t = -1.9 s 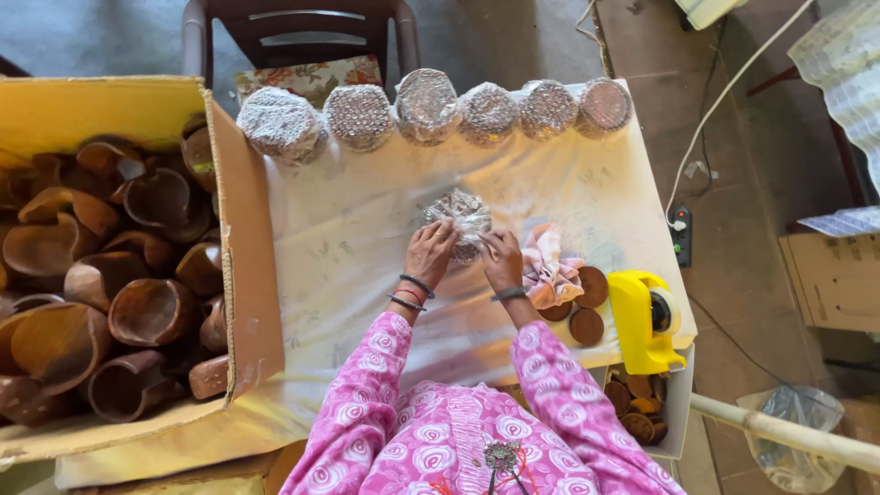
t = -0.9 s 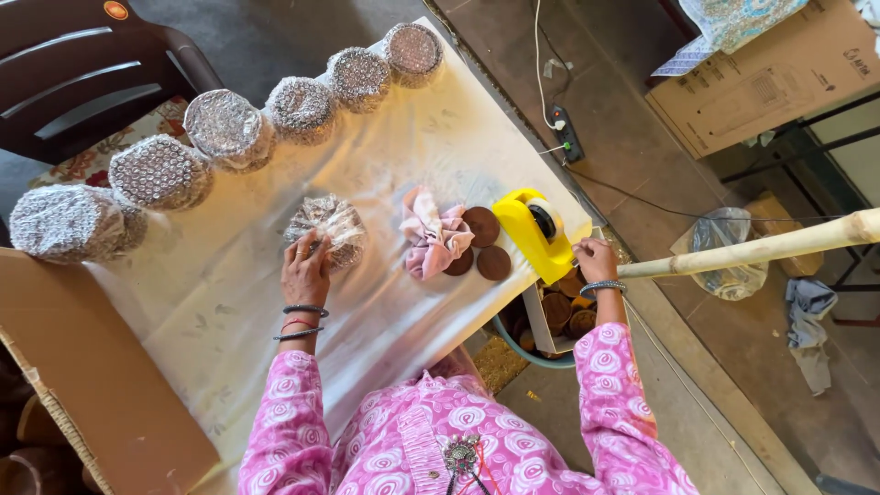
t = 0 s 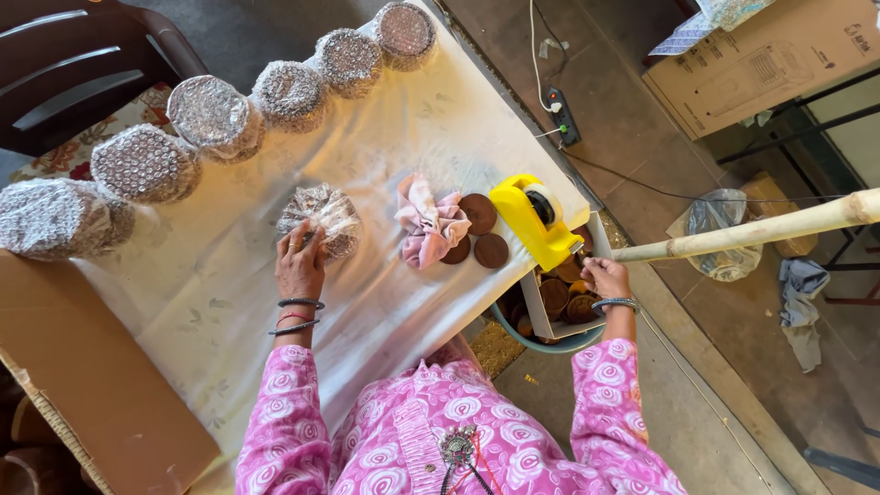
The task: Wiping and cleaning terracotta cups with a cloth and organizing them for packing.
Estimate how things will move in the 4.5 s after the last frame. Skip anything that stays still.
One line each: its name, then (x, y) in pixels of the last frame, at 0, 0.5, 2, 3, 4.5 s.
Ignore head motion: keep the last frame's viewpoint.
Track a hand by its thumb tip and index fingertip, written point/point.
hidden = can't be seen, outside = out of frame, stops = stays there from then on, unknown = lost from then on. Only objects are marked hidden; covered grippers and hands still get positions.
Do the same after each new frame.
large bubble-wrapped terracotta cup: (319, 223) (322, 229) (323, 236) stops
left hand: (322, 246)/(322, 228) (328, 252)/(329, 236) (334, 265)/(330, 254) (333, 266)/(329, 248) (327, 262)/(314, 236)
right hand: (586, 260)/(585, 263) (579, 284)/(587, 288) (333, 255)/(336, 248) (335, 250)/(341, 241) (350, 238)/(364, 218)

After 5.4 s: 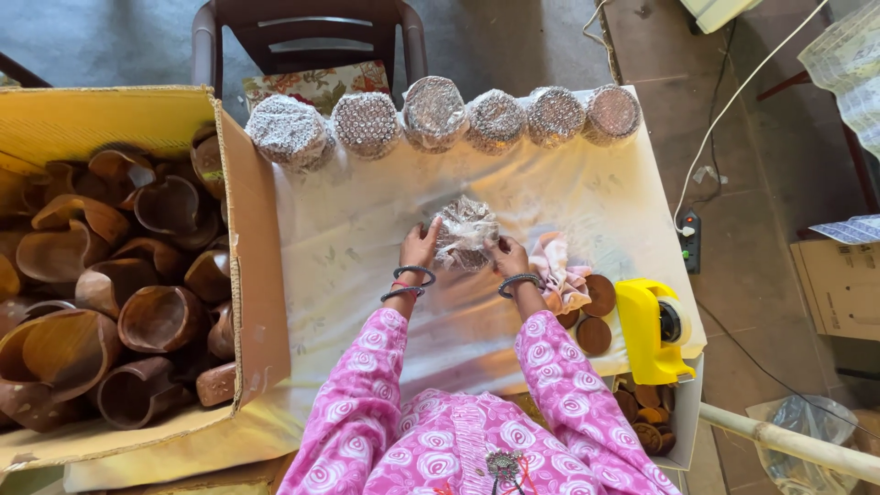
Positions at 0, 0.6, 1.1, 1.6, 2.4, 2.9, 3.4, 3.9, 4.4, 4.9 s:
left hand: (439, 219)/(421, 223) (442, 225)/(421, 215) (435, 283)/(430, 255) (442, 252)/(434, 252) (456, 248)/(447, 240) (451, 247)/(441, 238) (453, 245)/(444, 237) (451, 247)/(442, 240) (448, 251)/(442, 244) (443, 257)/(442, 250)
right hand: (487, 238)/(490, 236) (492, 246)/(498, 242) (561, 333)/(559, 329) (533, 343)/(531, 338) (677, 358)/(682, 357) (681, 382)/(679, 382) (650, 382)/(654, 391) (469, 269)/(478, 264) (448, 252)/(457, 247) (463, 242)/(459, 237)

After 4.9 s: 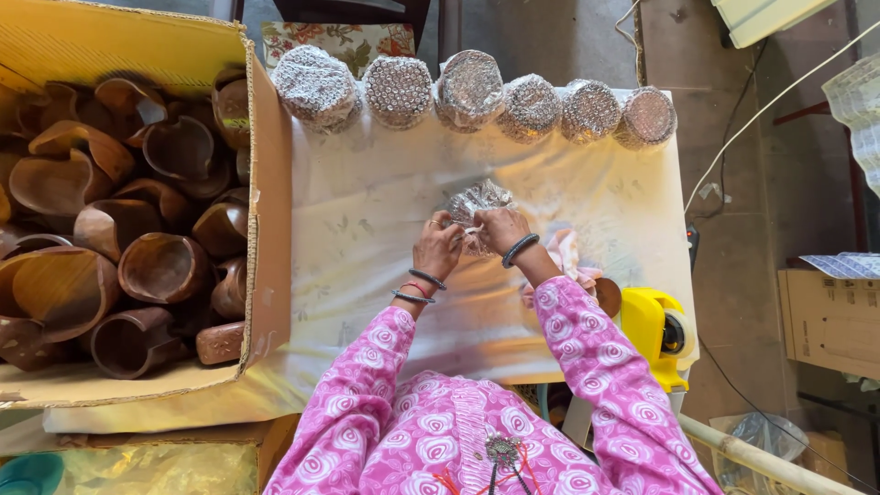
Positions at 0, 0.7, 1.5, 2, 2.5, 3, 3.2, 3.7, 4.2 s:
large bubble-wrapped terracotta cup: (483, 214) (481, 215) (478, 216) (482, 218) (491, 229) (475, 250) (476, 256) (482, 261) (492, 249)
left hand: (461, 241)/(461, 234) (463, 237)/(466, 229) (450, 195)/(443, 205) (462, 210)/(457, 195) (440, 219)/(457, 223) (449, 245)/(464, 233) (452, 252)/(466, 238) (460, 250)/(469, 242) (450, 252)/(452, 259)
right hand: (482, 228)/(478, 223) (479, 225)/(503, 202) (514, 229)/(511, 226) (509, 243)/(510, 227) (497, 261)/(518, 235) (496, 292)/(516, 269) (521, 275)/(515, 269) (509, 276)/(503, 270) (522, 266)/(515, 261)

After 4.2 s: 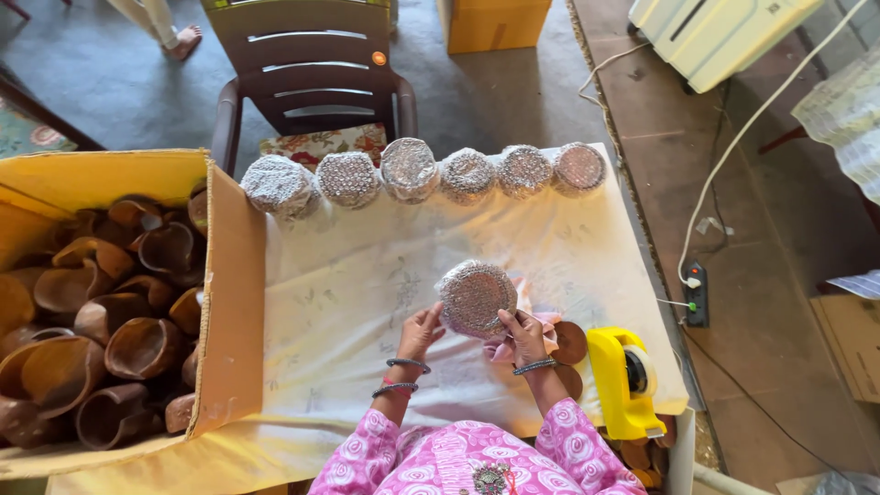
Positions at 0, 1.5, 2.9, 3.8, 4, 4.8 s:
large bubble-wrapped terracotta cup: (476, 298) (454, 272) (482, 186) (478, 177) stops
small bubble-wrapped terracotta cup: (466, 175) (475, 171) (555, 242) (555, 242) (555, 242) hidden
small bubble-wrapped terracotta cup: (524, 170) (524, 170) (524, 170) (528, 159) (527, 163) (545, 176)
left hand: (437, 305)/(442, 312) (437, 285)/(434, 288) (468, 202)/(464, 207) (466, 190)/(461, 196) (465, 188)/(450, 192) (461, 191)/(459, 195)
right hand: (501, 311)/(497, 307) (470, 216)/(478, 155) (534, 212)/(541, 154) (534, 189)/(520, 144) (533, 193)/(519, 147) (480, 160)/(488, 148)

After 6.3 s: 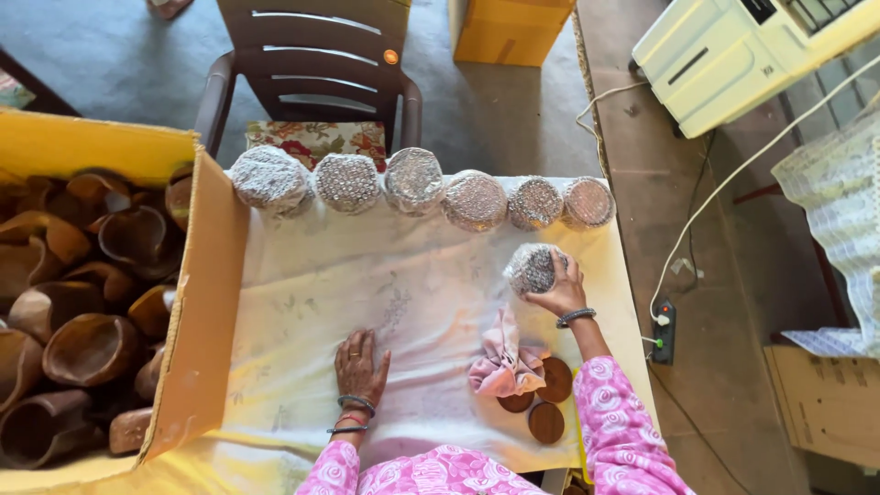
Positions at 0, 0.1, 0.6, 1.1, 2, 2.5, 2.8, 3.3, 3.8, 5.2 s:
small bubble-wrapped terracotta cup: (533, 269) (522, 252) (483, 191) (491, 195) stops
pink cloth: (506, 362) (506, 362) (506, 362) (506, 362) (465, 333) (399, 418) (487, 373) (545, 373) (502, 346) (508, 348)
wide heart-shaped terracotta cup: (14, 366) (14, 366) (14, 366) (14, 366) (14, 366) (14, 366) (14, 366) (14, 366) (14, 366) outside
left hand: (388, 352)/(371, 330) (390, 352)/(373, 330) (399, 354)/(379, 333) (396, 356)/(375, 334) (398, 447)/(400, 427) (349, 392)/(353, 385) (345, 393)/(349, 386) (385, 447)/(382, 433) (327, 452)/(325, 423) outside
right hand: (525, 297)/(554, 243) (515, 281)/(544, 228) (477, 218)/(494, 164) (504, 278)/(524, 254) (464, 360)/(464, 347) (408, 439)/(402, 427) (484, 397)/(490, 382) (528, 389)/(543, 374) (493, 362)/(504, 343) (490, 363)/(504, 347)

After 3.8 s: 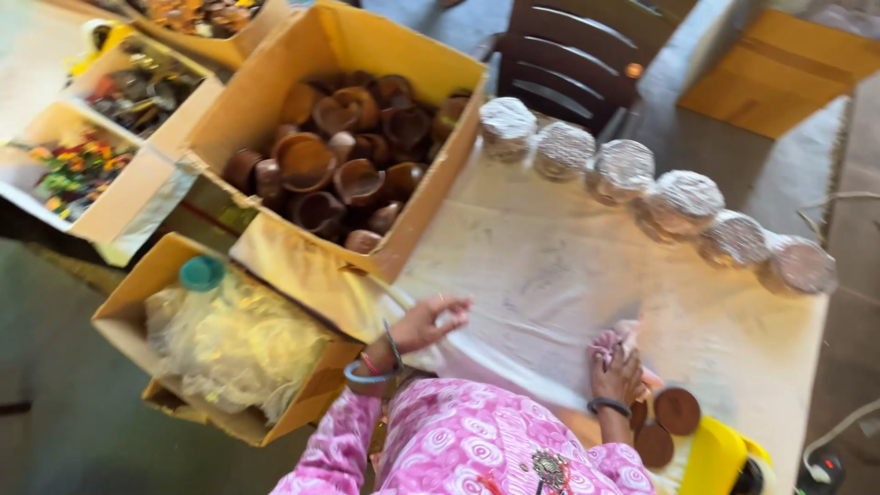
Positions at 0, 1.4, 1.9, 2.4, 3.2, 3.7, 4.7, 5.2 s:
wide heart-shaped terracotta cup: (305, 161) (224, 178) (312, 163) (335, 166) (293, 140) stops
heart-shaped terracotta cup: (268, 179) (268, 179) (268, 179) (268, 179) (242, 181) (217, 93) (286, 146) (286, 146)
rounded terracotta cup: (451, 118) (451, 118) (451, 118) (451, 118) (451, 118) (451, 118) (451, 118) (422, 99)
left hand: (462, 321)/(466, 302) (199, 178)/(200, 166) (298, 156)/(299, 151) (334, 163)/(313, 152) (275, 163)/(253, 150) (243, 118)/(220, 86) (419, 143)/(407, 99) (406, 104)/(400, 80)

